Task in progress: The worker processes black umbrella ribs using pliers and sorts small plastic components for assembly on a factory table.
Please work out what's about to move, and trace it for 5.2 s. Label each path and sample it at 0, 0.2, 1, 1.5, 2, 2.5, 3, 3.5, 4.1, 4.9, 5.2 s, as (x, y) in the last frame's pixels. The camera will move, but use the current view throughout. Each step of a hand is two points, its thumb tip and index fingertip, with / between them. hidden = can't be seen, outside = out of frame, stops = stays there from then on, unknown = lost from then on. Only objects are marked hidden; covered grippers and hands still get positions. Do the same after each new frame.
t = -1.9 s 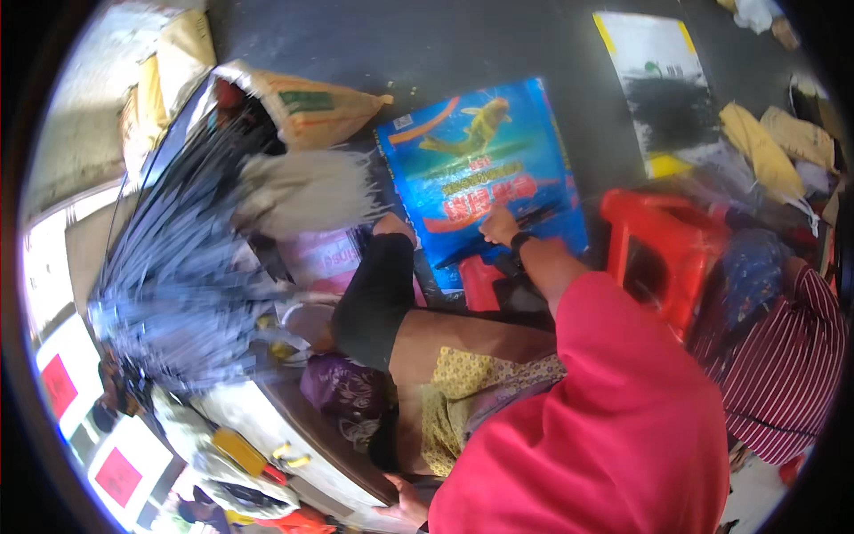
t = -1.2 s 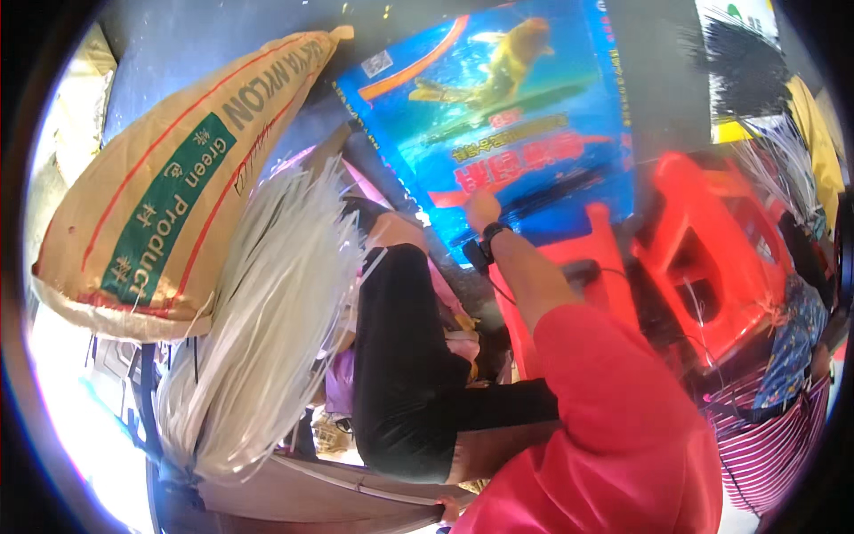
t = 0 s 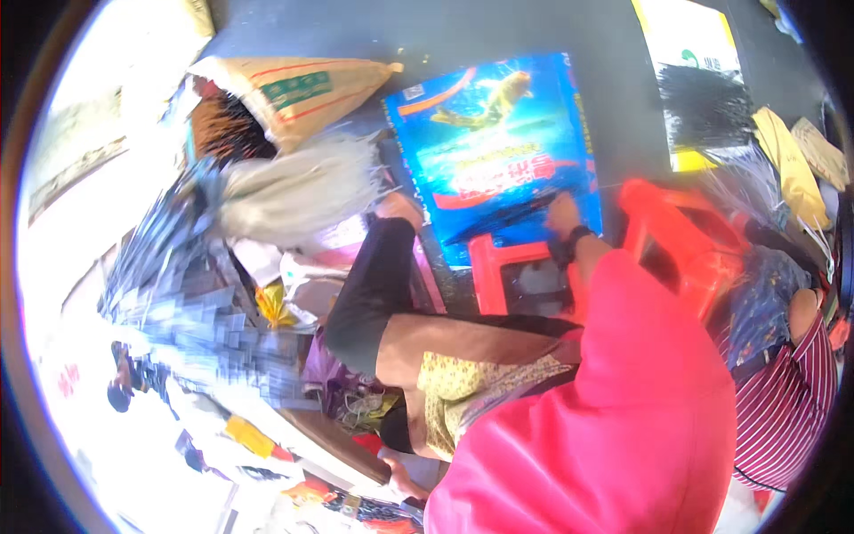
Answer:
left hand: (384, 325)/(378, 313) (369, 467)/(365, 450) (429, 465)/(421, 450) (429, 471)/(421, 462) (422, 472)/(413, 464) (412, 472)/(404, 463) (409, 470)/(402, 460) (411, 462)/(403, 453) (410, 461)/(403, 451) stops
right hand: (550, 207)/(552, 208) (550, 191)/(550, 187) (302, 530)/(295, 527) (259, 456)/(257, 454) (237, 430)/(237, 427) (259, 408)/(260, 407) (254, 412)/(255, 409) (246, 400)/(246, 397) (250, 411)/(247, 406) (236, 399)/(234, 394) (246, 399)/(244, 393)

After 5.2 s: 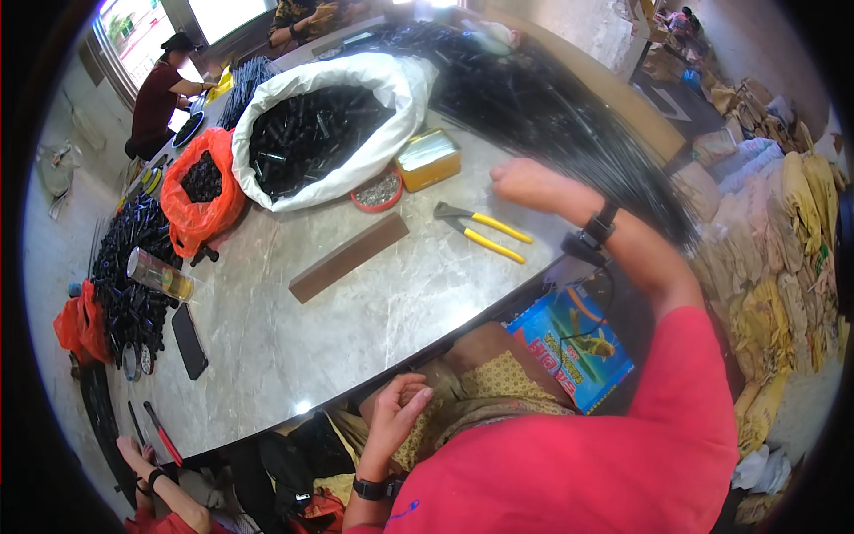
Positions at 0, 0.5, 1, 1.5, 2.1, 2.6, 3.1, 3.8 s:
left hand: (428, 393)/(425, 380) (430, 394)/(426, 382) (420, 400)/(416, 388) (416, 399)/(412, 389) (417, 401)/(412, 390) (418, 403)/(413, 390) (401, 350)/(404, 346) (422, 333)/(420, 319)
right hand: (508, 190)/(506, 189) (499, 183)/(498, 180) (466, 139)/(463, 136) (438, 149)/(439, 146) (460, 133)/(460, 132) (440, 169)/(443, 157) (547, 179)/(553, 178) (578, 196)/(580, 185)

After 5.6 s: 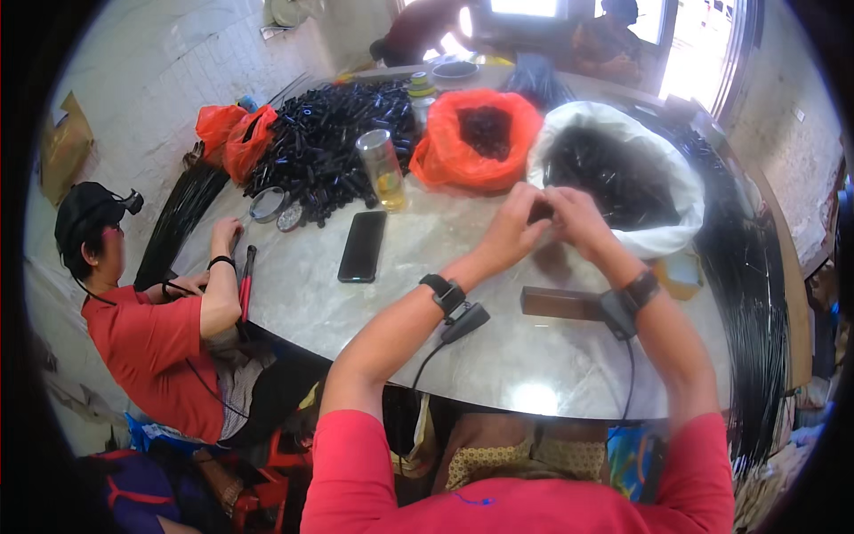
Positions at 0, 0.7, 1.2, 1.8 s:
short black plastic end piece: (534, 212) (434, 218) (396, 223) (394, 222)
black plastic tube piece: (547, 210) (603, 193) hidden hidden
left hand: (541, 223)/(538, 201) (433, 219)/(432, 211) (396, 227)/(397, 222) (469, 180)/(480, 156)
right hand: (547, 192)/(539, 200) (606, 201)/(605, 186) (579, 224)/(578, 211) (511, 178)/(504, 164)

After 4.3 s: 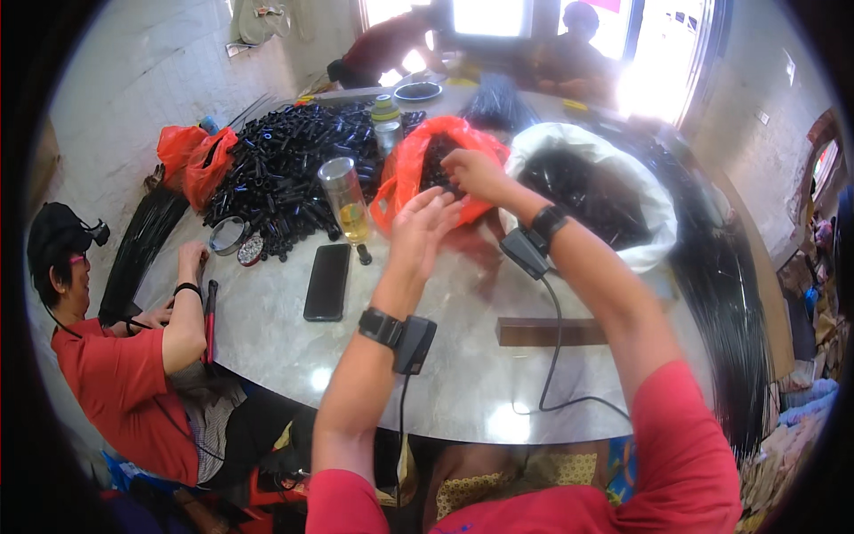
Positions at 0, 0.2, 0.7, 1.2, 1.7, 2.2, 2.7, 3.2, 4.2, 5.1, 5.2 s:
handful of small black caps: hidden hidden hidden (462, 249) (463, 246) (461, 245) (459, 244) (463, 243) (533, 263) (486, 294) (493, 291)
left hand: (443, 203)/(445, 196) (442, 218)/(446, 219) (456, 219)/(468, 219) (450, 221)/(473, 227) (447, 219)/(472, 226) (442, 218)/(471, 225) (438, 216)/(468, 223) (448, 220)/(468, 225) (540, 241)/(548, 248) (501, 258)/(493, 282) (497, 258)/(500, 276)
right hand: (457, 169)/(447, 168) (478, 183)/(473, 178) (459, 189)/(457, 178) (455, 209)/(456, 203) (458, 186)/(451, 177) (459, 186)/(452, 178) (458, 200)/(457, 186) (446, 193)/(446, 182) (552, 244)/(556, 229) (653, 283)/(653, 276) (632, 277)/(630, 265)

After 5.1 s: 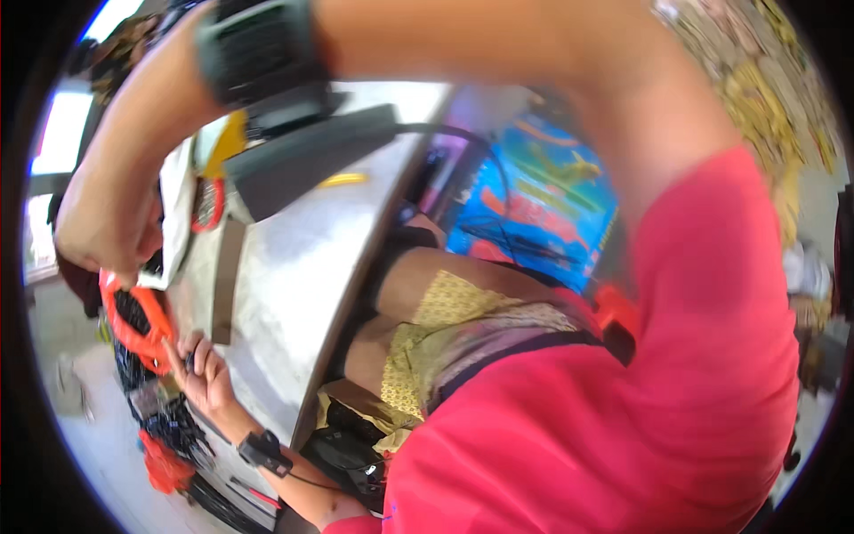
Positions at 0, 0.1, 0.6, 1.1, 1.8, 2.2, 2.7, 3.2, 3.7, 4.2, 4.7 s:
handful of small black caps: (191, 360) (189, 354) (192, 333) (197, 331) (196, 326) (197, 333) stops
left hand: (165, 341)/(181, 355) (165, 343)/(176, 347) (169, 329)/(177, 324) (176, 332)/(181, 322) (175, 343)/(178, 312) (173, 343)/(174, 322) stops
right hand: (162, 219)/(167, 196) (136, 297)/(136, 273) (136, 307)/(138, 300) (151, 302)/(147, 302) (143, 309)/(137, 310) (169, 347)/(167, 342) (155, 319)/(151, 310) (144, 320)/(139, 311) (144, 329)/(143, 320) (140, 306)/(139, 299) (143, 307)/(139, 301)

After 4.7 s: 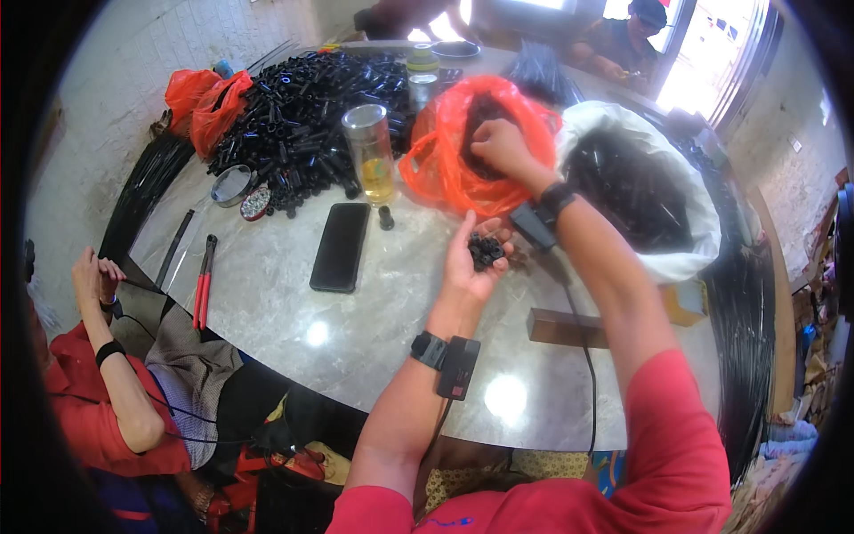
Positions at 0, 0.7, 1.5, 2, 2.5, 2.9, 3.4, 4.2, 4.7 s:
right hand: (475, 148)/(477, 140) (487, 186)/(486, 179) (484, 155)/(480, 153) (499, 168)/(500, 157) (485, 167)/(483, 157) (468, 162)/(463, 151) (496, 219)/(488, 205) (490, 161)/(489, 157) (495, 167)/(500, 156)

